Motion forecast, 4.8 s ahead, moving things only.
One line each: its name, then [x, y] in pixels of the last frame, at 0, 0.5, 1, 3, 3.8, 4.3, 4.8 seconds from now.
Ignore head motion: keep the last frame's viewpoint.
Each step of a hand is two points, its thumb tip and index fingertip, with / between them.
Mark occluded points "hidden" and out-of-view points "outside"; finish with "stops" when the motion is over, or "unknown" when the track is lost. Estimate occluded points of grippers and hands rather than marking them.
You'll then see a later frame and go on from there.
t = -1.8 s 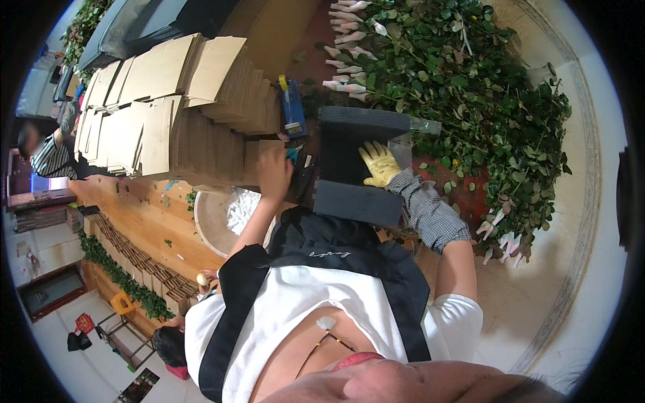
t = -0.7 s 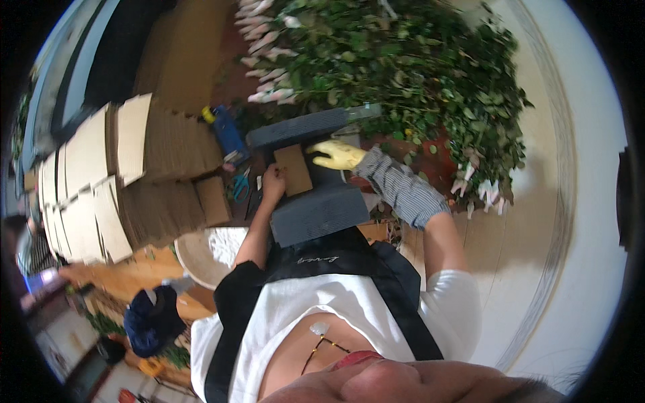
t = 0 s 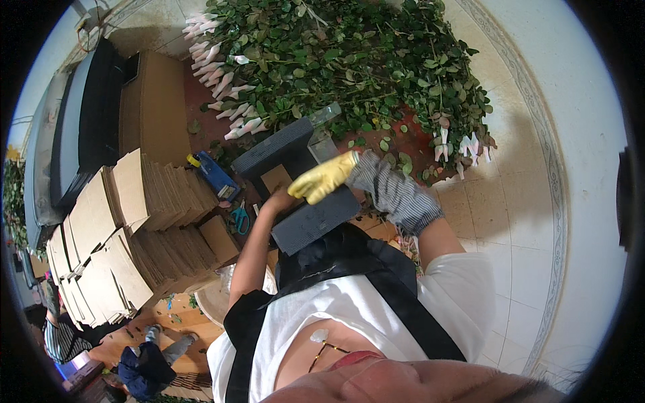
small brown cardboard piece: [278, 182] [283, 192] [294, 190] stops
bunch of leafy roses with netted buds: hidden hidden [467, 100] [384, 116] [389, 119] [355, 116] [361, 121]
single rose with netted bud: hidden hidden hidden [400, 126] [398, 115] [443, 75] [379, 124]
left hand: [296, 193]/[290, 184] [300, 213]/[290, 201] [356, 187]/[353, 170] [375, 173]/[371, 165] [383, 175]/[386, 176] [325, 172]/[342, 171] [346, 171]/[371, 164]
right hand: [309, 201]/[298, 193] [313, 210]/[317, 215] [448, 92]/[461, 87] [395, 102]/[390, 99] [399, 96]/[394, 93] [440, 43]/[430, 40] [378, 105]/[368, 102]

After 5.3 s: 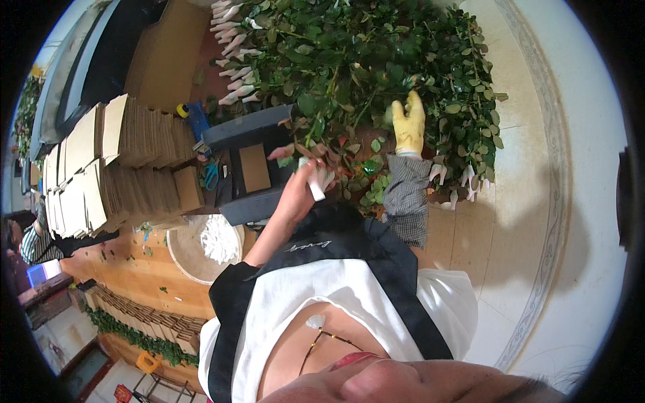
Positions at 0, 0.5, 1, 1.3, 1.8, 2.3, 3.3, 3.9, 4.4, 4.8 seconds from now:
bunch of leafy roses with netted buds: [328, 111] [362, 128] [360, 119] [344, 103] [351, 118] [329, 171] [322, 174] [331, 164] [304, 169] [304, 169]
single rose with netted bud: [358, 116] [366, 118] [340, 27] hidden hidden hidden hidden hidden hidden hidden
bunch of leafy roses with netted buds: hidden hidden hidden hidden hidden [479, 129] [476, 122] [506, 109] [332, 92] [320, 102]
left hand: [309, 161]/[322, 160] [338, 177]/[344, 183] [337, 175]/[344, 177] [311, 160]/[319, 162] [278, 175]/[290, 172] [253, 186]/[253, 170] [236, 187]/[235, 177] [247, 186]/[246, 174] [277, 174]/[291, 162] [252, 156]/[257, 142]
right hand: [399, 102]/[414, 93] [381, 96]/[369, 89] outside [380, 14]/[396, 1] [385, 77]/[369, 71] [325, 179]/[327, 165] [488, 122]/[496, 117] [513, 106]/[518, 108] [321, 103]/[336, 71] [340, 82]/[344, 76]

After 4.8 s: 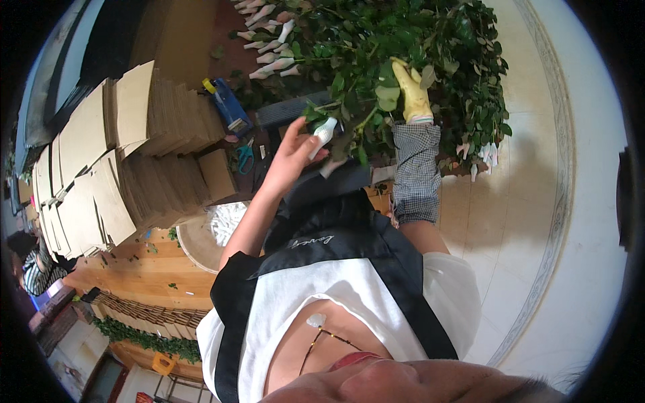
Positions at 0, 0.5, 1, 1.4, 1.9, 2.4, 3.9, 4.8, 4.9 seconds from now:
bunch of leafy roses with netted buds: [373, 81] [372, 79] [391, 92] [390, 82] [370, 68] [425, 104] [363, 129] [367, 122] [364, 122]
left hand: [313, 135]/[311, 120] [314, 121]/[320, 114] [331, 122]/[351, 127] [335, 138]/[357, 153] [321, 118]/[333, 131] [347, 157]/[351, 169] [287, 137]/[280, 136] [301, 177]/[297, 167] [319, 192]/[312, 180]
right hand: [395, 62]/[393, 56] [409, 65]/[406, 59] [433, 63]/[417, 53] [406, 34]/[402, 31] [417, 71]/[419, 69] [450, 76]/[438, 74] [382, 124]/[380, 108] [385, 125]/[381, 114] [385, 124]/[382, 113]

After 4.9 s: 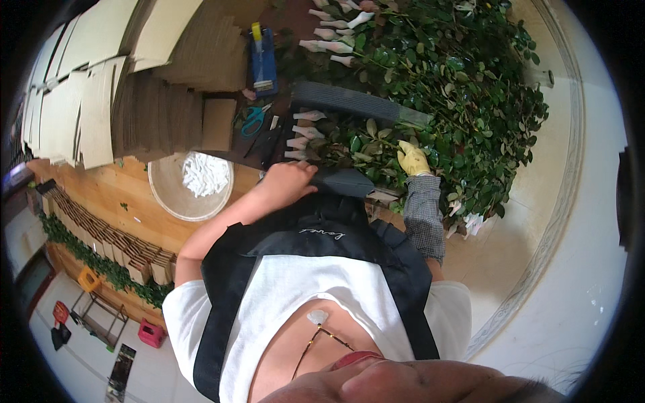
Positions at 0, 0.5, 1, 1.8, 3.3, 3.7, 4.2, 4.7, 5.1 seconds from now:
single rose with netted bud: hidden hidden hidden hidden [426, 10] [473, 119] [401, 160] [389, 145] [385, 138]
left hand: [313, 187]/[311, 172] [318, 178]/[304, 177] [318, 159]/[313, 163] [318, 146]/[313, 137] [310, 145]/[309, 131] [315, 141]/[312, 127] [320, 139]/[315, 113] [300, 132]/[308, 125] [308, 139]/[310, 128]
right hand: [400, 152]/[402, 141] [393, 154]/[400, 143] [389, 160]/[396, 149] [417, 156]/[416, 146] [450, 17]/[447, 11] [517, 85]/[519, 73] [413, 148]/[418, 136] [411, 155]/[404, 142] [400, 149]/[398, 139]

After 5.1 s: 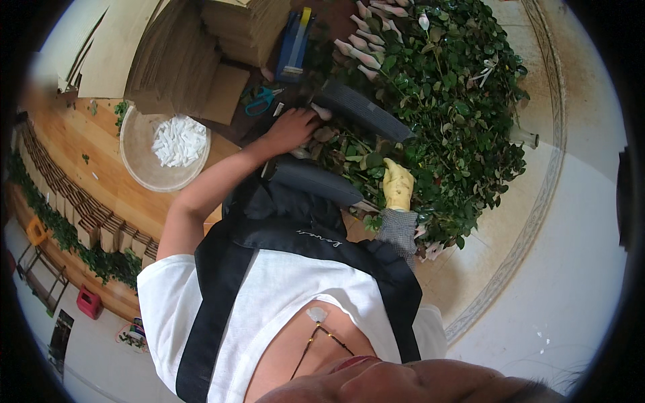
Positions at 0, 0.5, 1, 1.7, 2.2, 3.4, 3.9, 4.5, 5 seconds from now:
white foam net bud sleeves: hidden hidden hidden [302, 135] [302, 135] [306, 121] [276, 115] [304, 121] [170, 155]
left hand: [307, 136]/[312, 126] [306, 137]/[313, 128] [308, 140]/[315, 133] [289, 128]/[281, 129] [298, 137]/[295, 137] [300, 124]/[287, 124] [286, 114]/[279, 113] [314, 116]/[306, 117] [169, 158]/[147, 152]
right hand: [390, 169]/[390, 160] [381, 161]/[382, 152] [380, 163]/[383, 153] [312, 152]/[305, 138] [297, 130]/[292, 128] [323, 137]/[326, 134] [328, 132]/[333, 133] [331, 121]/[334, 117] [329, 132]/[333, 125]

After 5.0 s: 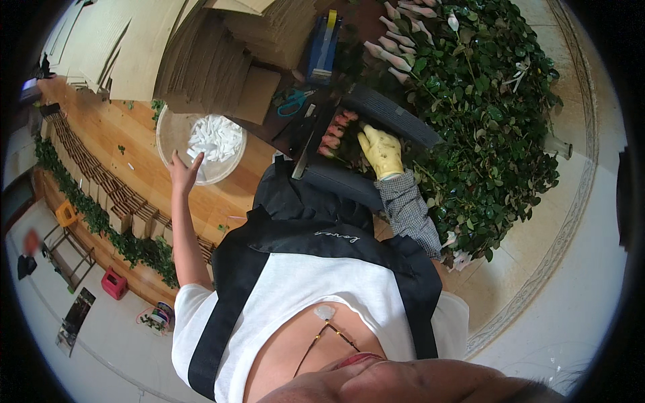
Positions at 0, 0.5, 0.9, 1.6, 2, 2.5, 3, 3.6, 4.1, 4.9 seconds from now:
left hand: [204, 154]/[182, 147] [357, 173]/[353, 172] [358, 169]/[351, 162] [351, 157]/[338, 141] [354, 157]/[347, 140] [349, 155]/[342, 135] [346, 147]/[338, 125] [347, 149]/[339, 139] [352, 147]/[350, 137] [314, 141]/[302, 139]
right hand: [361, 134]/[365, 128] [352, 152]/[353, 143] [344, 150]/[348, 141] [355, 138]/[356, 129] [346, 134]/[347, 126] [352, 129]/[346, 112] [349, 126]/[345, 110] [436, 38]/outside unknown

